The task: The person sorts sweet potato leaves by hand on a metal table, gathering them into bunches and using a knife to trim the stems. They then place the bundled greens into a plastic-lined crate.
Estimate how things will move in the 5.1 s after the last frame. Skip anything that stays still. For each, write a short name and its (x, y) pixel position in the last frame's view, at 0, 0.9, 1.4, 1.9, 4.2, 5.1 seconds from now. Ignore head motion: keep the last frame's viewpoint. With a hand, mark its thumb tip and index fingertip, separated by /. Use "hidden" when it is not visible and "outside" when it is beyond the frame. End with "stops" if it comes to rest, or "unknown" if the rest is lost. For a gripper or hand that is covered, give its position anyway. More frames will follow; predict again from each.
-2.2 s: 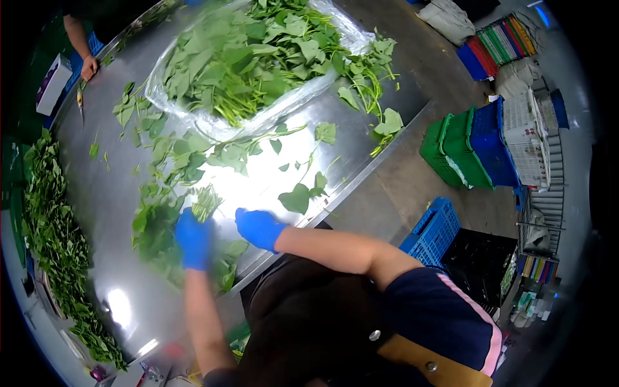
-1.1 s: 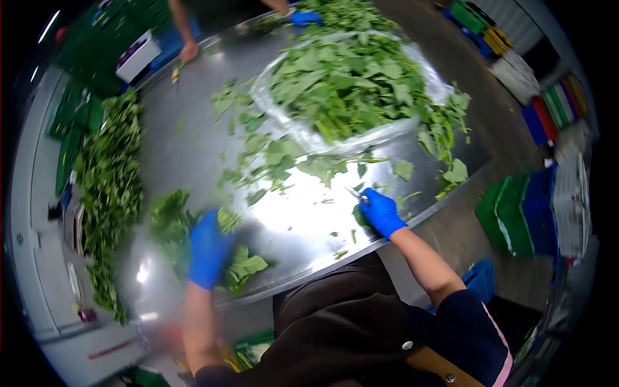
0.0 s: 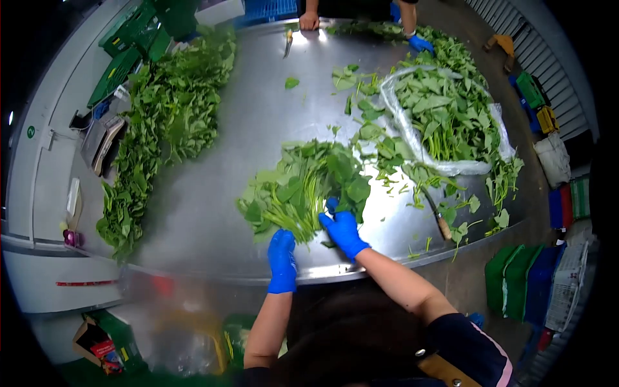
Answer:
bundle of trimmed sweet potato leaves: (309, 186) (304, 192) (305, 199) stops
left hand: (286, 237)/(284, 228) (269, 228)/(267, 219) (289, 263)/(273, 256) (320, 259)/(317, 242) outside (351, 217)/(352, 210)
right hand: (320, 220)/(326, 210) (331, 203)/(324, 205) (348, 218)/(347, 204) (350, 214)/(349, 204) (465, 237)/(465, 224) (387, 219)/(376, 214)

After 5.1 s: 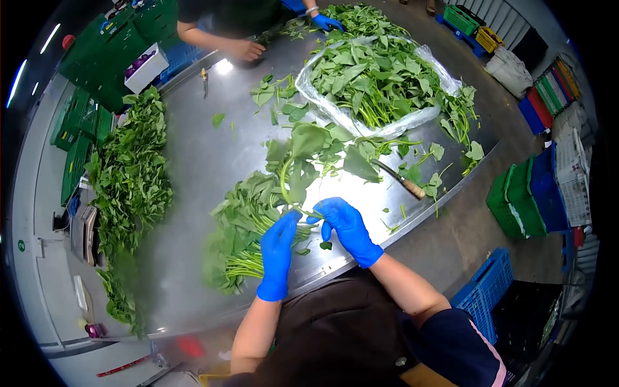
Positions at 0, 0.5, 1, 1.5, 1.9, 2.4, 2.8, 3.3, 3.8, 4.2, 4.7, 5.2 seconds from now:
bunch of long-stemmed sweet potato shoots: (295, 169) (295, 204) (211, 210) (211, 248) (254, 212) (203, 264) (194, 246) (224, 245) (240, 221) (234, 220) (226, 229) (188, 247)
left hand: (293, 222)/(295, 214) (292, 232)/(294, 232) (225, 236)/(226, 225) (218, 242)/(238, 239) (286, 227)/(294, 224) (206, 260)/(215, 259) (210, 259)/(207, 246) (247, 240)/(251, 230) (275, 226)/(269, 223) (279, 233)/(272, 225) (267, 238)/(263, 228) (206, 266)/(210, 267)
right hand: (328, 209)/(318, 209) (301, 242)/(296, 235) (350, 203)/(343, 194) (322, 185)/(318, 176) (298, 233)/(295, 223) (316, 205)/(317, 194) (294, 229)/(295, 219) (307, 220)/(307, 213) (292, 236)/(292, 229) (292, 232)/(294, 229) (327, 203)/(333, 186) (325, 229)/(321, 220)

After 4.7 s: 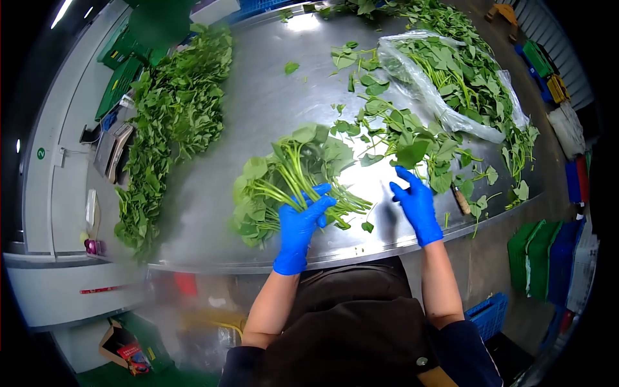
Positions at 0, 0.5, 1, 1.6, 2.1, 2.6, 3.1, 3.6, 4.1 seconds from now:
bunch of long-stemmed sweet potato shoots: (285, 179) (235, 187) (249, 193) (263, 196) (277, 209) (267, 205) (282, 191) (257, 196) (263, 193)
left hand: (328, 201)/(326, 190) (248, 212)/(252, 215) (262, 214)/(272, 202) (304, 203)/(307, 194) (304, 211)/(306, 206) (285, 209)/(295, 199) (313, 206)/(312, 194) (253, 203)/(260, 196) (276, 205)/(283, 196)
right hand: (390, 186)/(398, 171) (375, 211)/(374, 200) (369, 191)/(368, 182) (384, 195)/(382, 188) (357, 205)/(344, 200) (335, 218)/(332, 209) (330, 227)/(328, 212) (357, 201)/(358, 189) (384, 181)/(378, 175)

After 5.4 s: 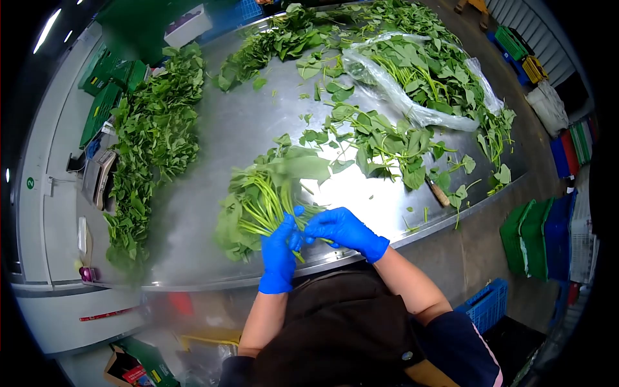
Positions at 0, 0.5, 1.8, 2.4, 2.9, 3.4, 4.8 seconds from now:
bunch of long-stemmed sweet potato shoots: (259, 203) (232, 216) (251, 207) (221, 227) (224, 224) (249, 209) (218, 216)
left hand: (289, 216)/(293, 210) (249, 220)/(253, 215) (277, 213)/(287, 209) (232, 221)/(240, 211) (260, 214)/(257, 210) (292, 210)/(283, 200) (234, 223)/(236, 232)
right hand: (310, 230)/(306, 234) (348, 185)/(337, 176) (299, 218)/(295, 219) (310, 210)/(311, 202) (319, 197)/(316, 191) (306, 219)/(302, 212) (315, 209)/(313, 196)

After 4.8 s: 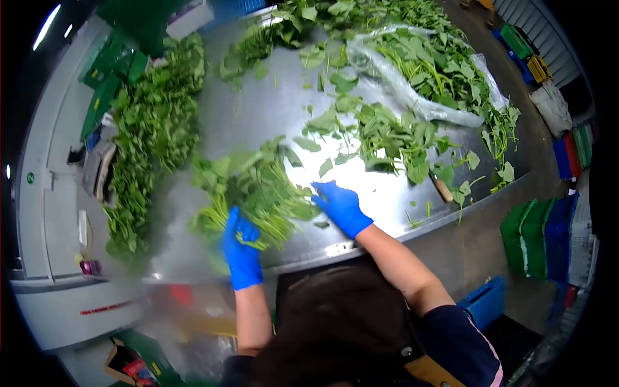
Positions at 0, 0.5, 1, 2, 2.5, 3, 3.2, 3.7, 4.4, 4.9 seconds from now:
bunch of long-stemmed sweet potato shoots: (218, 208) (214, 213) (218, 217) (237, 201) (237, 203) (220, 208) (231, 206) (224, 196) (244, 197) (246, 200)
left hand: (234, 215)/(236, 224) (239, 215)/(240, 214) (245, 212)/(240, 208) (270, 208)/(264, 207) (273, 211)/(267, 209) (245, 213)/(242, 203) (242, 214)/(245, 207) (231, 212)/(234, 204) (271, 205)/(266, 201) (278, 205)/(271, 200)
right hand: (317, 202)/(315, 189) (315, 196)/(314, 193) (313, 196)/(315, 187) (337, 177)/(325, 183) (304, 207)/(299, 211) (357, 171)/(363, 173) (317, 203)/(318, 192) (322, 180)/(319, 179) (305, 224)/(301, 215) (345, 174)/(335, 173)

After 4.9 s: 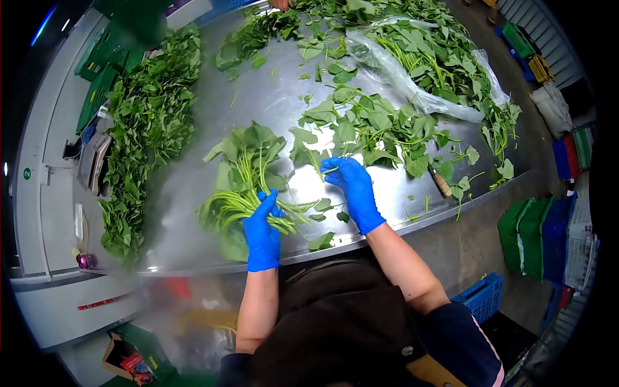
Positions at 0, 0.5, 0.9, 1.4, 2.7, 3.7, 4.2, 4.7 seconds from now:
bunch of long-stemmed sweet potato shoots: (240, 192) (252, 195) (234, 184) (241, 187) (236, 189) (247, 194) (208, 200) (188, 207)
left hand: (272, 197)/(266, 192) (289, 204)/(284, 198) (263, 204)/(261, 194) (279, 207)/(267, 191) (278, 200)/(270, 195) (280, 204)/(270, 198) (228, 208)/(228, 198) (210, 224)/(207, 215)
right hand: (342, 165)/(332, 164) (311, 213)/(301, 203) (327, 178)/(304, 173) (281, 195)/(278, 195) (296, 196)/(300, 190) (297, 195)/(290, 191) (340, 170)/(338, 157) (299, 210)/(301, 202)

